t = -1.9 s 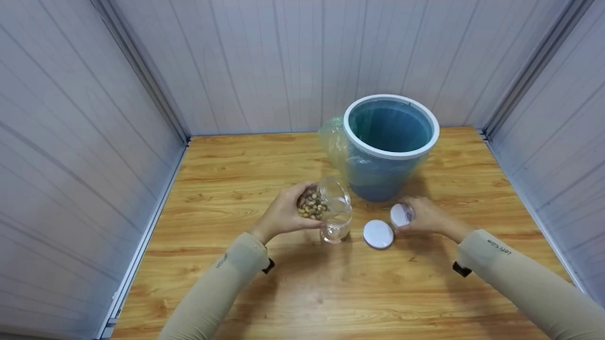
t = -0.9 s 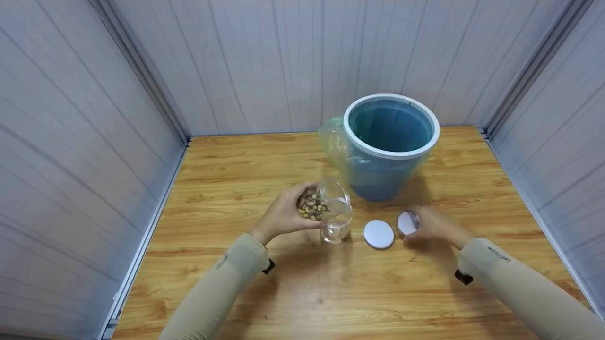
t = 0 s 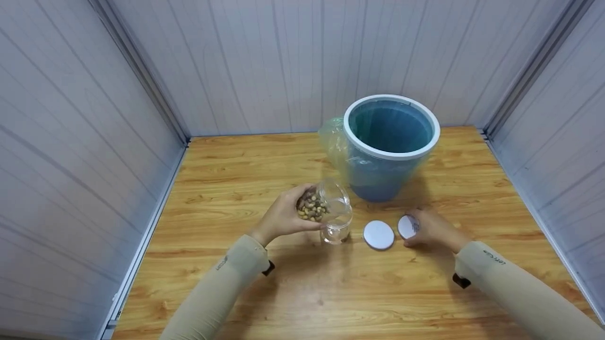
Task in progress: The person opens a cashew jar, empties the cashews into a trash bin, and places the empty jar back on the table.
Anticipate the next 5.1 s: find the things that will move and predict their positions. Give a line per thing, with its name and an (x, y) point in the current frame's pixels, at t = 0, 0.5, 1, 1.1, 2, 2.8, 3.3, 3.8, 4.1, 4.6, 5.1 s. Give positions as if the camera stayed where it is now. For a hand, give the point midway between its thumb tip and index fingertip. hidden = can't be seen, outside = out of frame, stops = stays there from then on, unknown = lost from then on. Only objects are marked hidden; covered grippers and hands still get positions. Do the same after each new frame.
right hand: (401, 227) (401, 228) (403, 218) (406, 214) (422, 187) (436, 170) (443, 160) (449, 148) (450, 144) (450, 137) (444, 131)

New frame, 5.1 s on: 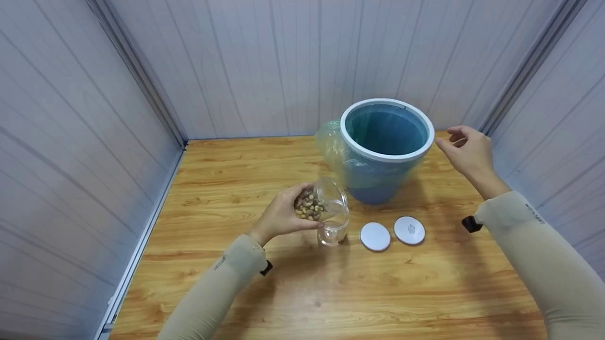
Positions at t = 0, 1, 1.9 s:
right hand: (438, 134) (429, 120) (423, 117)

